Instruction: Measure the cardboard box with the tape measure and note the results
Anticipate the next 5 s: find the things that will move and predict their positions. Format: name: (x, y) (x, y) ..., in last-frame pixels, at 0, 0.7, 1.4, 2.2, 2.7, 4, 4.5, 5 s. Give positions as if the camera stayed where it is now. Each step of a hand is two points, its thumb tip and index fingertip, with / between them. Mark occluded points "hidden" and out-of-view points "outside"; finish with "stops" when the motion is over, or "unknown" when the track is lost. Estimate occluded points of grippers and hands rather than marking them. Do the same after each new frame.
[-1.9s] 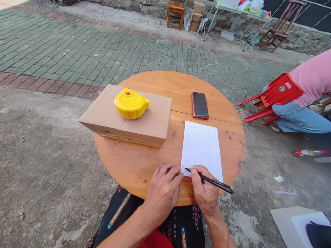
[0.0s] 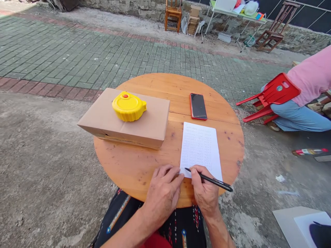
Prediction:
black pen: (209, 179) (209, 179) (210, 180) (211, 180) (217, 183) (212, 180) (214, 181) (229, 216)
right hand: (194, 169)/(189, 172) (193, 169)/(189, 172) (195, 170)/(190, 174) (196, 170)/(191, 173) (199, 170)/(194, 173) (197, 169)/(192, 171) (199, 169)/(194, 172) (224, 199)/(223, 188)

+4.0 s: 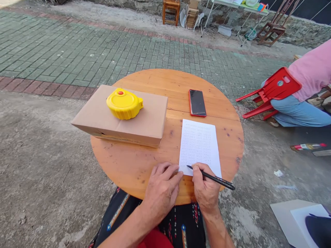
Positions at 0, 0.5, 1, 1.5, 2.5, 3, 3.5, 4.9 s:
black pen: (211, 177) (213, 178) (226, 211) (227, 182) (206, 148) stops
yellow tape measure: (124, 104) (124, 104) (124, 104) (124, 104) (124, 104) (124, 104) (124, 104) (178, 103)
brown cardboard box: (122, 118) (122, 118) (122, 118) (122, 118) (122, 118) (122, 118) (131, 124) hidden
left hand: (174, 179)/(184, 175) (175, 178)/(184, 174) (178, 179)/(184, 176) (181, 180)/(188, 175) (181, 179)/(188, 177) (109, 163)/(104, 148) (103, 142)/(95, 130) unknown
right hand: (196, 166)/(191, 169) (198, 166)/(194, 169) (223, 196)/(222, 185) (224, 175)/(224, 164) (234, 166)/(229, 153) (202, 188)/(200, 174) (163, 146)/(174, 129) (166, 104)/(180, 96)

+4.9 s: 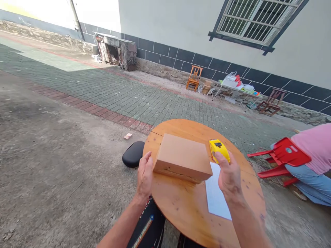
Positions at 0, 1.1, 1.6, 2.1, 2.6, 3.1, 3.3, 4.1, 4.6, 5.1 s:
yellow tape measure: (219, 152) (248, 205) outside outside (247, 178) (241, 164) (244, 164) (243, 167) (259, 198) (214, 235)
right hand: (214, 151)/(216, 147) (261, 212)/(242, 197) outside outside (243, 182)/(242, 172) (238, 165)/(237, 158) (241, 165)/(240, 159) (240, 168)/(238, 164) (248, 203)/(253, 188) (203, 233)/(221, 205)

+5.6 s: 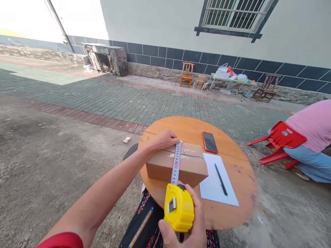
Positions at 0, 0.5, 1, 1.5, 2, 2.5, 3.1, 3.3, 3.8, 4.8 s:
yellow tape measure: (179, 207) (177, 209) (208, 227) outside (222, 244) (221, 226) (224, 227) (217, 228) (198, 224) (179, 181)
brown cardboard box: (176, 165) (176, 165) (176, 165) (178, 163) (177, 139) (175, 140) (170, 155) stops
left hand: (178, 142)/(171, 145) (179, 141)/(174, 146) (186, 151)/(186, 155) (172, 172)/(180, 163) (185, 129)/(181, 131) (185, 133)/(182, 126) (191, 170)/(191, 171) (200, 205)/(193, 206) (170, 153)/(167, 155) (171, 135)/(170, 138)
right hand: (164, 215)/(186, 188) (162, 217)/(185, 189) (195, 225)/(211, 201) outside/(215, 229) outside/(220, 226) (216, 235)/(220, 214) (216, 234)/(223, 215) (210, 235)/(215, 216) (193, 228)/(199, 206) (170, 186)/(184, 168)

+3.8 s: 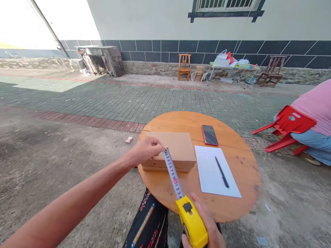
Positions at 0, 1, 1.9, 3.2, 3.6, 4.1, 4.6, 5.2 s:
yellow tape measure: (192, 222) (176, 179) (173, 183) (185, 193) (177, 158) (165, 135) stops
brown cardboard box: (169, 151) (169, 151) (169, 151) (169, 151) (169, 151) (169, 151) (163, 147) (155, 139)
left hand: (164, 151)/(161, 153) (167, 132)/(166, 135) (173, 132)/(170, 132) (162, 186)/(166, 187) (141, 193)/(146, 192) (135, 190)/(139, 183) (148, 163)/(139, 150) (161, 191)/(158, 176)
right hand: (191, 224)/(195, 203) (165, 184)/(180, 165) (158, 189)/(175, 167) (186, 200)/(191, 181) (183, 166)/(177, 148) (176, 155)/(168, 140) (183, 155)/(185, 146) (225, 166)/(225, 167)

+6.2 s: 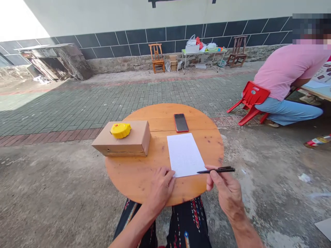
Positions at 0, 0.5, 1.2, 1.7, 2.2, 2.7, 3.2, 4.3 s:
black pen: (216, 170) (199, 173) (193, 168) stops
right hand: (212, 172)/(207, 168) (190, 169)/(187, 169) (184, 165)/(183, 170) stops

